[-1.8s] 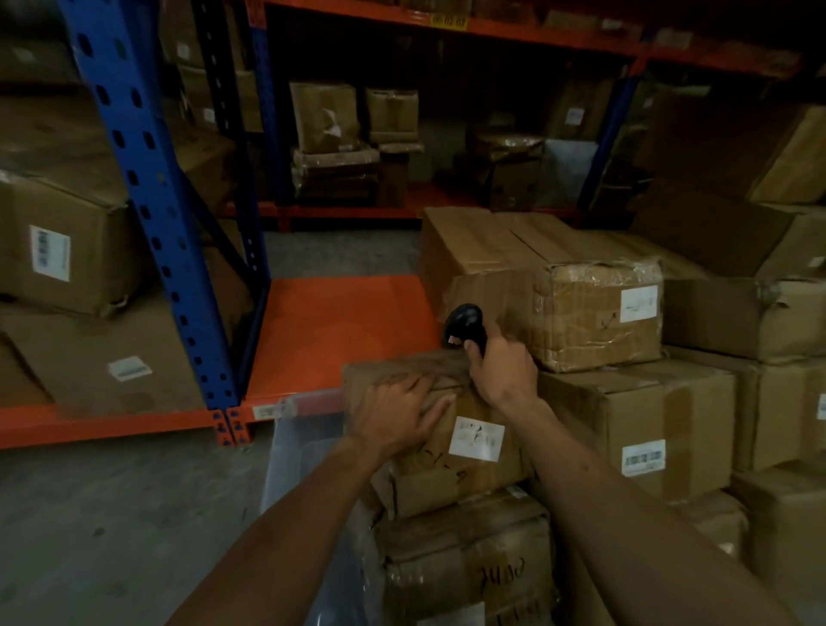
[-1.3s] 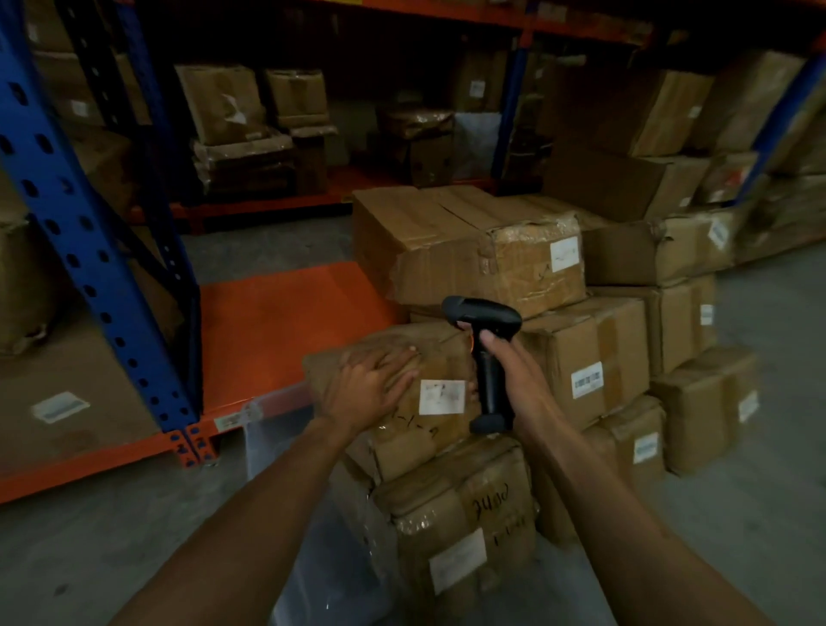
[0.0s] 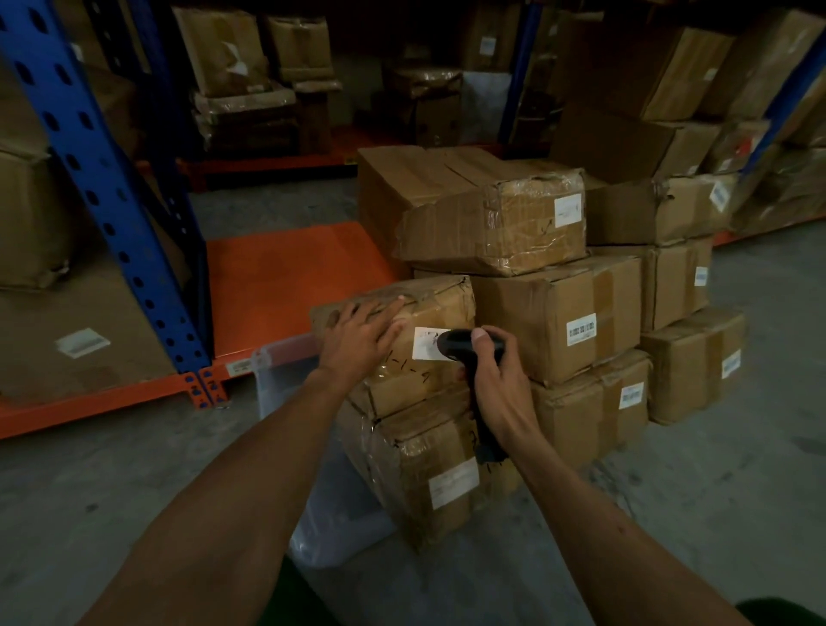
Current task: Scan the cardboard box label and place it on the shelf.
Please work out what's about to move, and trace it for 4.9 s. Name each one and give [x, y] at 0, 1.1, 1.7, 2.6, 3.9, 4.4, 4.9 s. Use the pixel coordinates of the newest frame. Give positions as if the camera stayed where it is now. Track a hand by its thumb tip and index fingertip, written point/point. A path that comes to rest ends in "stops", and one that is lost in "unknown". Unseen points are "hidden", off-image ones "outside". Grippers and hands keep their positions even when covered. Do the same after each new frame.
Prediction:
black handheld barcode scanner: [480, 372] [485, 388] [482, 353] [482, 353] [482, 353] hidden hidden
small cardboard box with tilted white label: [403, 343] [369, 357] [364, 356] [371, 352] hidden hidden hidden
left hand: [400, 321]/[398, 296] [338, 352]/[327, 318] [338, 349]/[328, 316] [324, 312]/[307, 305] unknown
right hand: [479, 331]/[476, 327] [460, 376]/[486, 360] [436, 322]/[474, 293] [396, 297]/[412, 273] unknown

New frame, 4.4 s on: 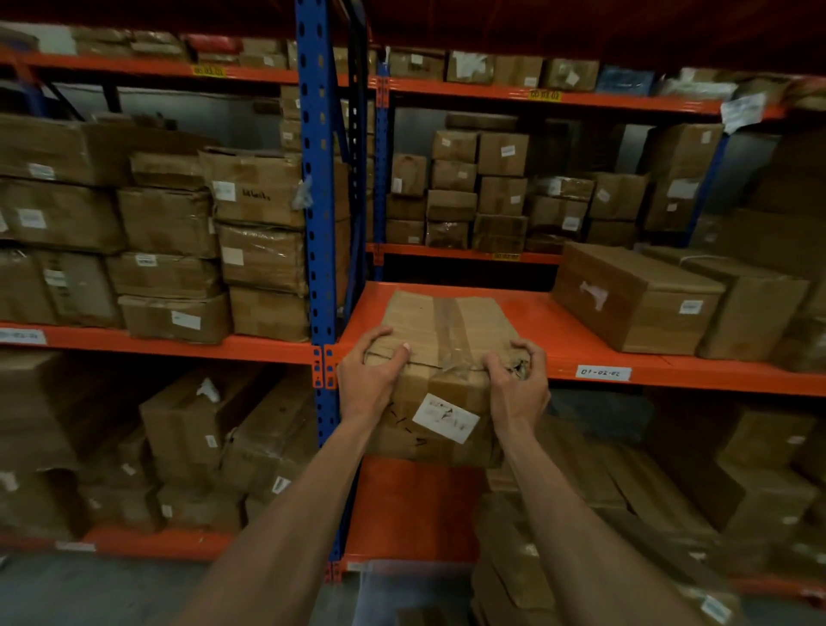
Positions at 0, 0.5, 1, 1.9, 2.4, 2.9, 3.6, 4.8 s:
small cardboard box with tilted white label: [441, 377] [406, 320] [383, 296] [382, 292] [379, 293] [379, 294] [385, 301] hidden
left hand: [407, 345]/[395, 332] [384, 300]/[377, 290] [372, 295]/[362, 284] [366, 285]/[356, 279] [365, 285]/[355, 280] [365, 286]/[355, 282] [405, 403]/[389, 388] outside
right hand: [486, 356]/[508, 342] [437, 310]/[453, 299] [397, 292]/[414, 283] [391, 286]/[409, 283] [391, 289]/[403, 284] [391, 289]/[406, 282] [441, 379]/[454, 373] outside

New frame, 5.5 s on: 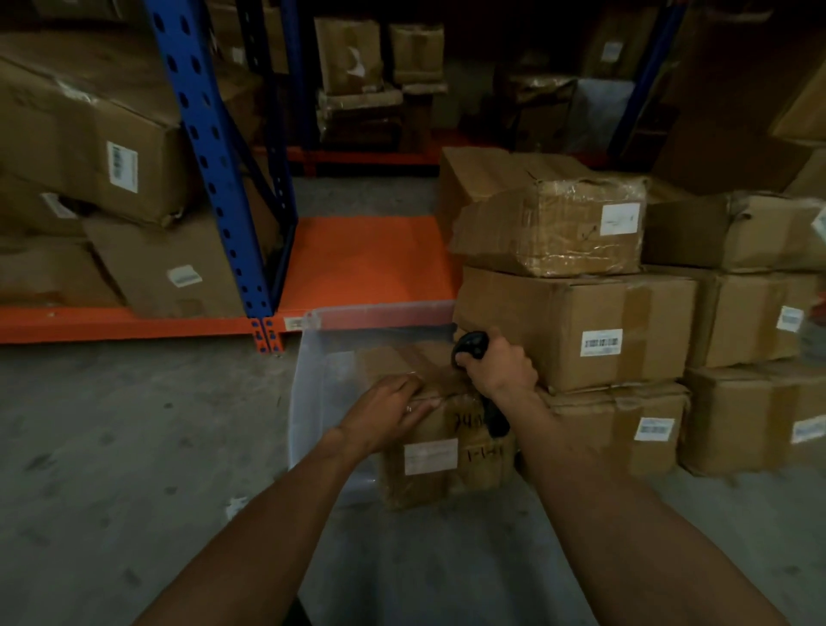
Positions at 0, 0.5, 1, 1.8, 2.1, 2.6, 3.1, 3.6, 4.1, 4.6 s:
black handheld barcode scanner: [481, 374] [500, 417] [490, 471] [468, 470] [466, 480] [467, 484] [468, 481] [515, 429] [617, 296] [605, 298]
cardboard box with handwritten 2480: [436, 426] [436, 426] [437, 408] [436, 403] [438, 404] [438, 403] [439, 401] [431, 405] [416, 409] [412, 413]
left hand: [436, 399]/[425, 389] [433, 406]/[425, 387] [434, 390]/[428, 367] [430, 420]/[434, 376] [425, 421]/[438, 382] [426, 418]/[440, 383] [427, 418]/[438, 381] [432, 415]/[437, 374] [442, 417]/[434, 366] [450, 416]/[448, 362]
right hand: [458, 353]/[483, 337] [490, 383]/[511, 368] [466, 458]/[489, 433] [445, 459]/[465, 432] [444, 468]/[464, 441] [444, 478]/[464, 449] [446, 476]/[464, 447] [490, 411]/[517, 385] [608, 289]/[643, 259] [594, 297]/[645, 259]

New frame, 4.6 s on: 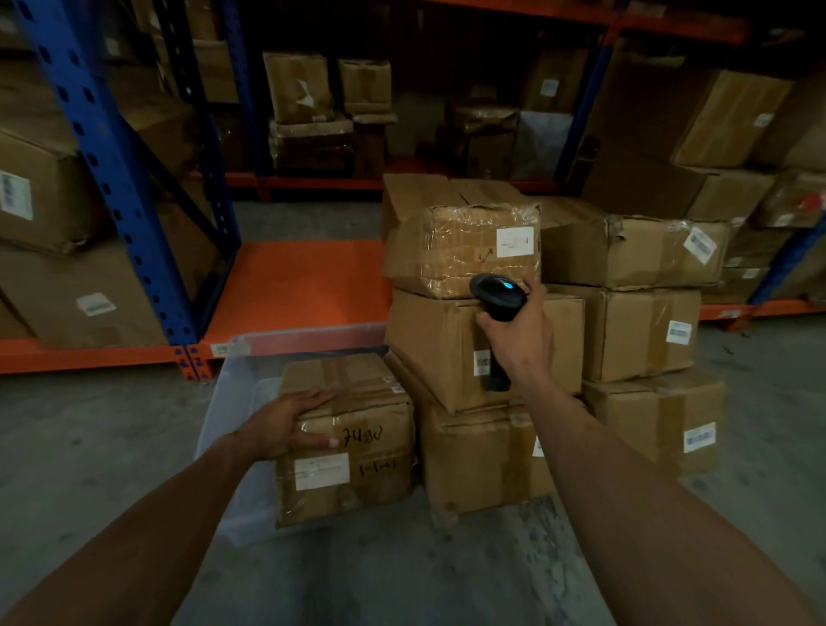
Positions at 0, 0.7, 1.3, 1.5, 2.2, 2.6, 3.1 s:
cardboard box with handwritten 2480: [345, 436] [339, 439] [331, 438] [316, 440] [306, 427] [221, 280] hidden
left hand: [339, 439]/[345, 383] [335, 441]/[341, 389] [320, 435]/[316, 403] [297, 421]/[289, 404] [285, 399]/[277, 394] [189, 228]/[180, 231] unknown
right hand: [479, 314]/[525, 277] [465, 309]/[531, 267] [345, 404]/[378, 380] [327, 416]/[354, 396] [327, 401]/[353, 394] [281, 226]/[315, 239] unknown

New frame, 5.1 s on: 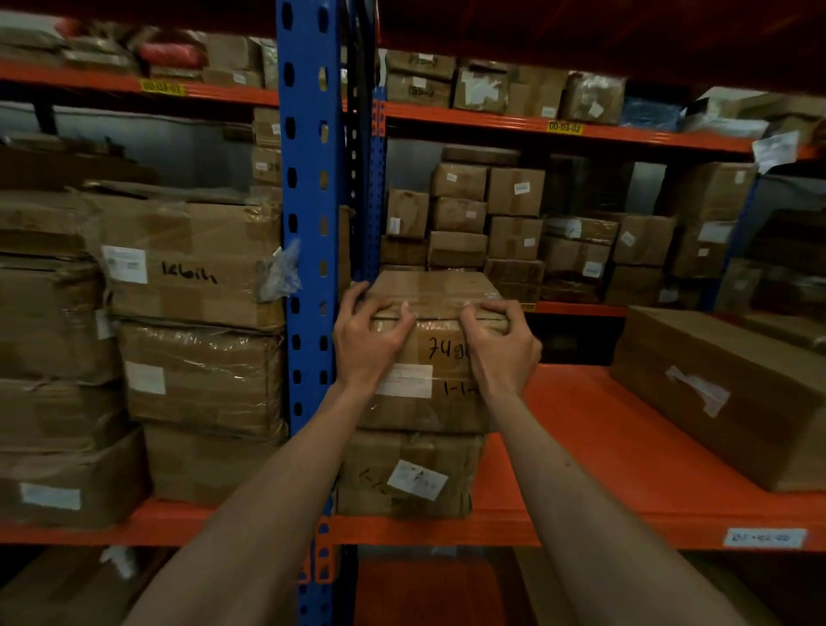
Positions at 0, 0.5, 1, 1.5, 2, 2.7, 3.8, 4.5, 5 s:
cardboard box with handwritten 2480: [431, 352] [419, 355] [418, 358] [425, 361] [437, 373] hidden hidden hidden hidden
left hand: [404, 310]/[394, 306] [393, 313]/[390, 309] [393, 347]/[387, 299] [404, 359]/[386, 310] outside/[553, 615] outside outside outside outside
right hand: [472, 303]/[485, 305] [451, 306]/[466, 307] [452, 343]/[463, 300] [457, 368]/[470, 318] outside/[693, 594] outside outside outside outside

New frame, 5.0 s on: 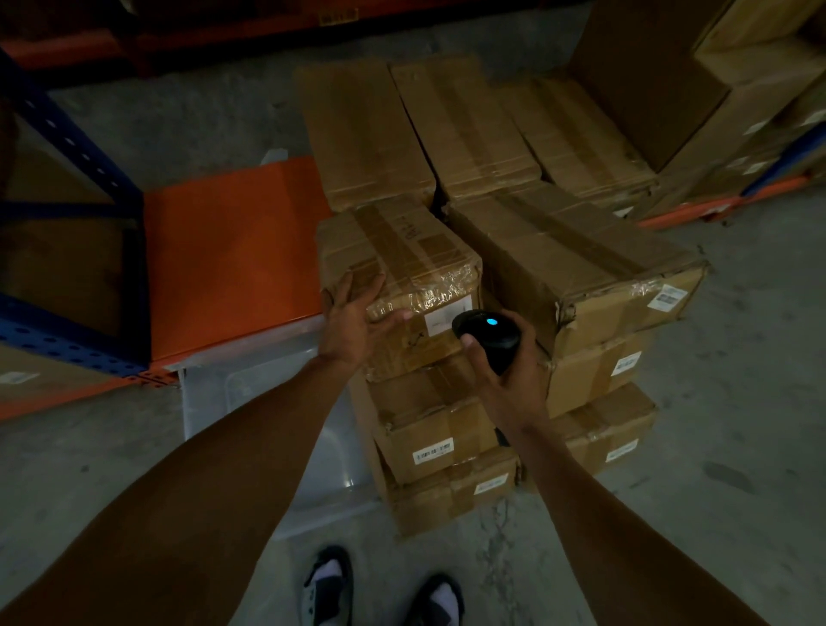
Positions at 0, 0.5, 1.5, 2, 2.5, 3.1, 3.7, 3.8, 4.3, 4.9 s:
black handheld barcode scanner: [493, 351] [494, 351] [486, 355] [486, 363] [480, 370] [486, 354] [486, 354] [486, 354] [486, 354] hidden
cardboard box wrapped in shiny tape: [400, 284] [401, 284] [400, 286] [393, 286] [372, 289] [367, 288] [367, 288] [368, 287] [371, 289] [305, 192]
left hand: [407, 312]/[381, 273] [409, 312]/[389, 275] [403, 315]/[381, 277] [386, 311]/[369, 274] [347, 317]/[337, 279] [341, 318]/[333, 279] [332, 284]/[312, 271] [332, 285]/[310, 271] [335, 283]/[306, 263] [207, 159]/[163, 129]
right hand: [469, 336]/[502, 307] [472, 336]/[503, 308] [461, 339]/[497, 310] [459, 363]/[492, 326] [453, 358]/[492, 335] [437, 336]/[489, 295] [379, 271]/[406, 252] [384, 266]/[407, 251] [393, 265]/[423, 236] [344, 143]/[379, 94]

